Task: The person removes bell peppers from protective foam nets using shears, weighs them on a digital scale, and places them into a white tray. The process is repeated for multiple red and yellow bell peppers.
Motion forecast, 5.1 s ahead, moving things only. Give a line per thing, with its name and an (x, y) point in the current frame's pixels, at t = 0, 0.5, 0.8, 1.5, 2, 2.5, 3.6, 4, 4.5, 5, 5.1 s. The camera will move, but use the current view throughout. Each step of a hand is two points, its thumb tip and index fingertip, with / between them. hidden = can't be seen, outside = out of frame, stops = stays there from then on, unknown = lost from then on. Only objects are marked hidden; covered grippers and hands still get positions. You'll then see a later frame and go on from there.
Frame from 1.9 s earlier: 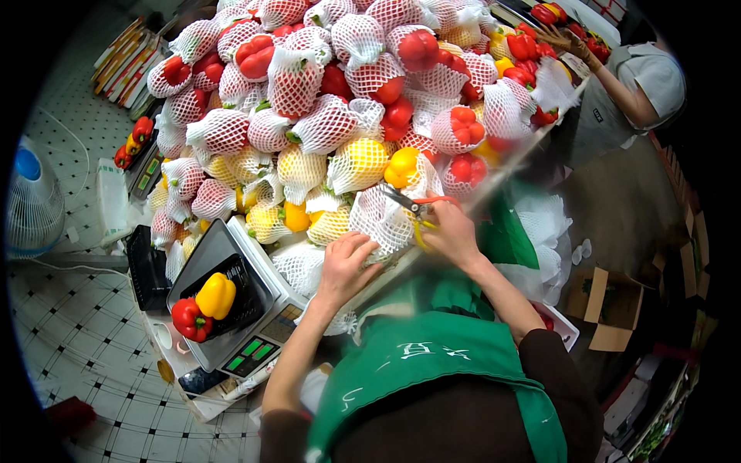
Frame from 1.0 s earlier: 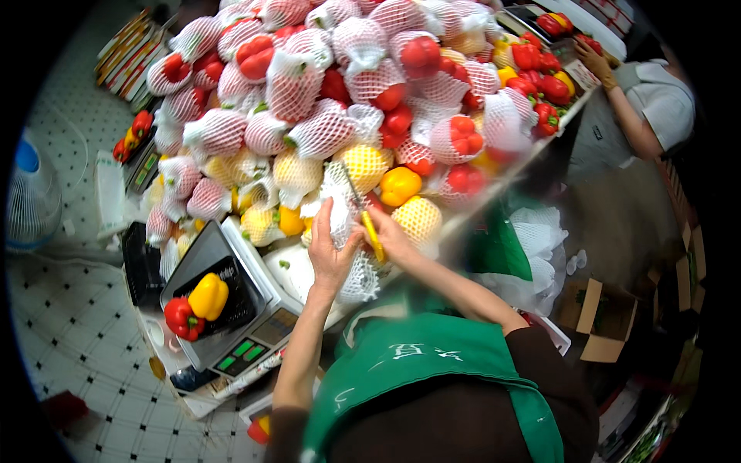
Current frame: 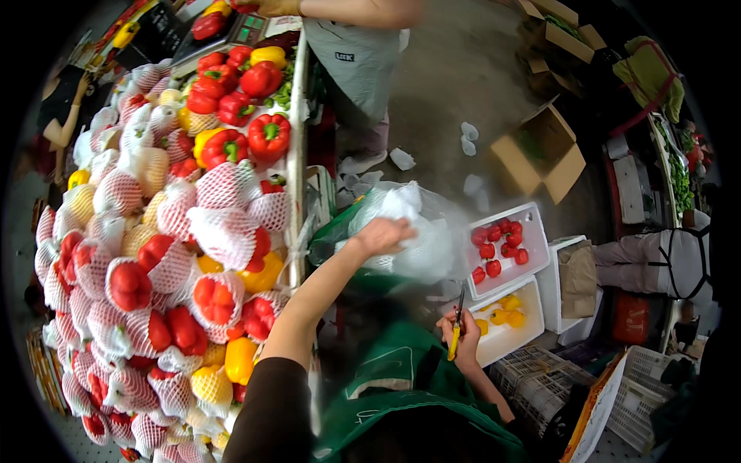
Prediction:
red and yellow handled shears: (456, 328) (443, 218) (495, 236) (411, 216) (253, 273) (221, 345) (259, 421) (261, 396) (248, 455) stops
bunch of empty white foam nets: (396, 211) (403, 255) (398, 267) hidden hidden hidden hidden hidden hidden hidden hidden
large red bell pepper: (215, 300) (215, 300) (215, 300) (216, 295) (209, 301) (230, 440) outside outside outside outside outside
white foam net: (217, 324) (217, 324) (217, 324) (195, 305) (221, 294) (211, 398) hidden hidden hidden hidden hidden
left hand: (398, 248)/(410, 237) (373, 279)/(379, 266) (365, 286)/(363, 270) (234, 281)/(214, 274) (234, 302)/(190, 286) (231, 452)/(215, 429) outside outside outside outside outside
right hand: (441, 322)/(446, 313) (435, 220)/(451, 209) (482, 234)/(489, 225) (394, 219)/(398, 203) (249, 294)/(254, 267) (212, 361)/(208, 353) (264, 430)/(256, 421) (258, 397)/(249, 388) outside/(254, 462) outside outside

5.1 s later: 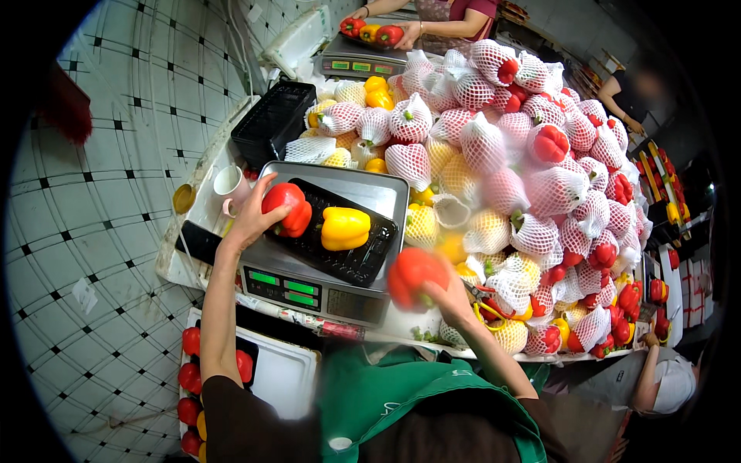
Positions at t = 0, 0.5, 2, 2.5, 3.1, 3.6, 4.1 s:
large red bell pepper: (418, 279) (376, 217) (383, 207) stops
small yellow bell pepper: (345, 228) (340, 200) (339, 218) stops
black plastic tray: (333, 245) (331, 230) (338, 242) stops
left hand: (285, 208)/(273, 175) (279, 210)/(274, 193) unknown
right hand: (418, 287)/(422, 256) (369, 234)/(396, 198) (441, 233)/(434, 225) (437, 247)/(429, 243) (440, 251)/(434, 243) (440, 268)/(436, 259) (436, 269)/(434, 262)

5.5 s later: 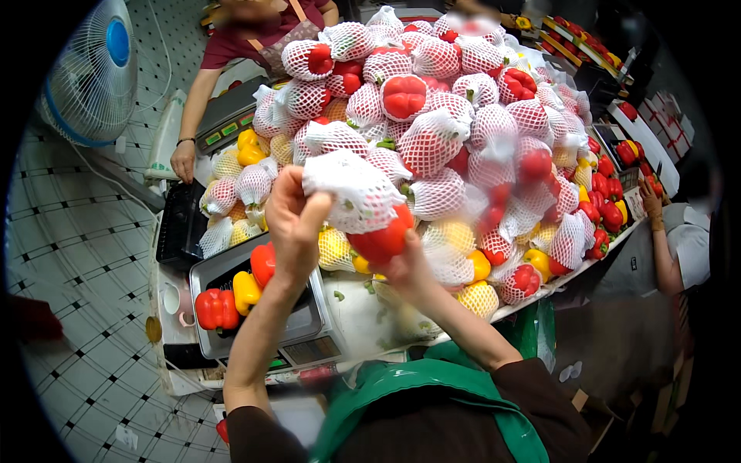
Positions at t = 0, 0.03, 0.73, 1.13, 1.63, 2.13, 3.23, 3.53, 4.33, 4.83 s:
red and yellow handled shears: (441, 288) (441, 288) (441, 288) (432, 284) (438, 283) (398, 299) (494, 343) (454, 320) (476, 303) (455, 291)
red bell pepper: (377, 229) (389, 226) (387, 341) (393, 333) (334, 330) (359, 326) (406, 304) (408, 313) (378, 320) (380, 327)
white foam net: (351, 191) (355, 195) (384, 358) (403, 325) (355, 313) (379, 315) (433, 271) stops
left hand: (321, 198)/(318, 184) (326, 211)/(323, 195) (369, 346)/(363, 331) (410, 351)/(387, 310) (314, 345)/(321, 315) (366, 338)/(332, 306) (374, 286)/(408, 288) (377, 297)/(410, 297) (392, 331)/(370, 301) (403, 238)/(384, 217)
right hand: (408, 232)/(379, 212) (415, 229)/(390, 205) (392, 318)/(384, 306) (438, 294)/(430, 280) (431, 303)/(438, 284) (393, 325)/(399, 292) (484, 347)/(510, 327) (450, 333)/(469, 312) (468, 310)/(480, 307) (439, 291)/(449, 281)

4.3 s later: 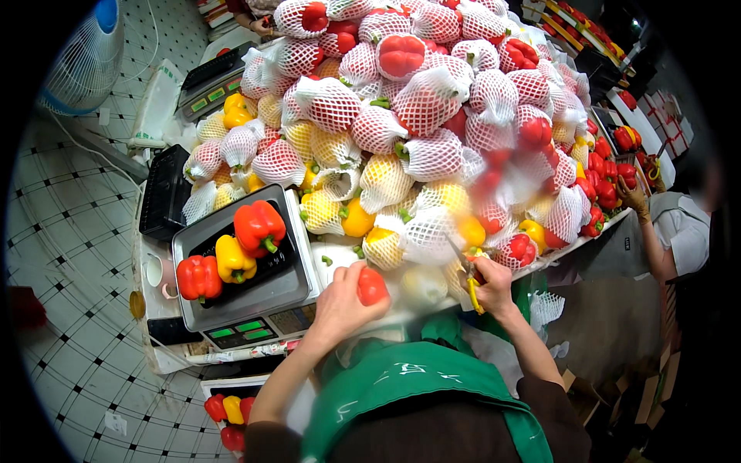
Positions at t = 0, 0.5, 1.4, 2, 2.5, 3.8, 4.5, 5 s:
red and yellow handled shears: (470, 272) (449, 255) (446, 238) (436, 233) (436, 231) (436, 232) (435, 240) (426, 240)
yellow bell pepper: (384, 182) (385, 180) (382, 186) (373, 178) (367, 193) (378, 199) (381, 231) (365, 241)
white foam net: (384, 184) (385, 182) (388, 230) hidden hidden hidden hidden hidden
left hand: (383, 298)/(360, 266) (396, 200)/(376, 177) (391, 233)/(378, 233) (391, 184)/(359, 171) (371, 207)/(345, 175) (340, 201)/(381, 189) (334, 229)/(378, 217) (324, 237)/(355, 228)
right hand: (463, 277)/(476, 275) (433, 256)/(443, 247) (431, 242)/(443, 245) (424, 241)/(433, 231) (423, 240)/(435, 238) (439, 251)/(458, 230) (425, 256)/(444, 237) (420, 251)/(434, 240)

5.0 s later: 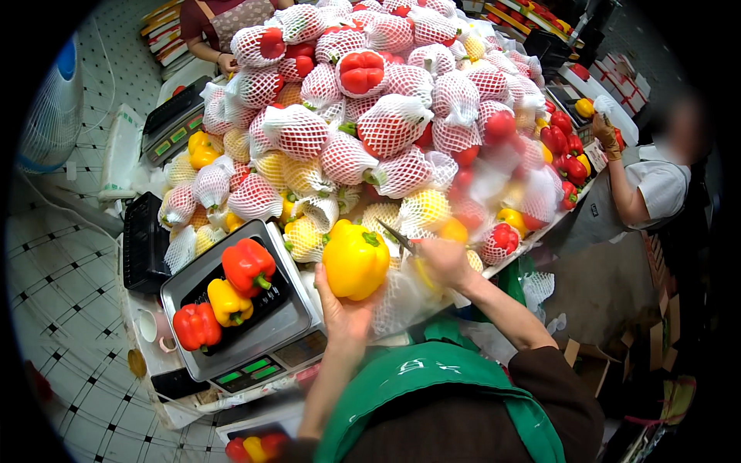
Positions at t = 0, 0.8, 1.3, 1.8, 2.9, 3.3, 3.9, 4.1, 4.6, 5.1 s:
red and yellow handled shears: (413, 249) (386, 234) stops
yellow bell pepper: (355, 260) (393, 269) (431, 280) (504, 340) hidden hidden hidden hidden hidden hidden
left hand: (316, 265)/(343, 249) (390, 276)/(367, 239) (407, 268)/(402, 239) (452, 283)/(455, 275) unknown
right hand: (409, 260)/(420, 247) (393, 234)/(376, 220) (462, 273)/(427, 250) (519, 358)/(504, 342) (671, 382)/(668, 342) unknown

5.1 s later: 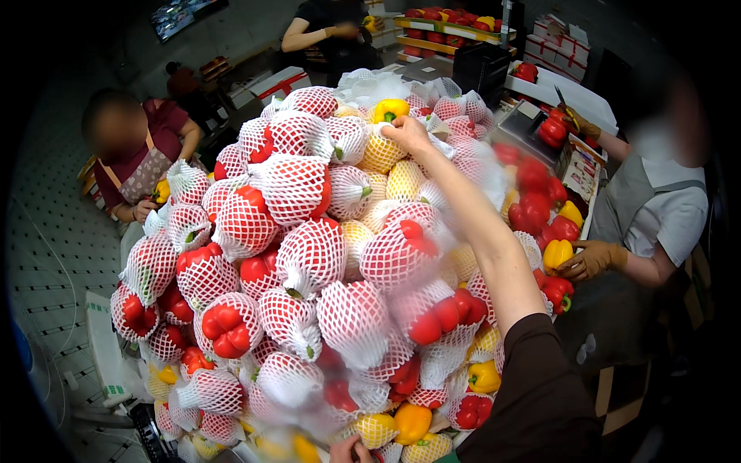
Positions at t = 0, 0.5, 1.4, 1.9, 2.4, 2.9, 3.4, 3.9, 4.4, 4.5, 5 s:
red and yellow handled shears: outside outside outside outside outside (335, 453) outside outside (369, 462) (369, 455) outside
large yellow bell pepper: (382, 150) (383, 146) (429, 123) (440, 411) outside outside outside outside outside outside outside
white foam net: (383, 147) (387, 141) (432, 117) (448, 299) (439, 406) (459, 381) stops
left hand: (356, 443)/(358, 441) (354, 442)/(357, 437) (357, 440)/(358, 435) (382, 456)/(369, 444) outside outside outside outside outside outside outside
right hand: (380, 130)/(392, 126) (397, 130)/(410, 126) (454, 111)/(447, 116) (491, 313)/(455, 293) (460, 462)/(459, 434) outside/(367, 454) outside/(370, 457) outside/(362, 462) (376, 461)/(379, 458) (378, 455)/(381, 451) outside

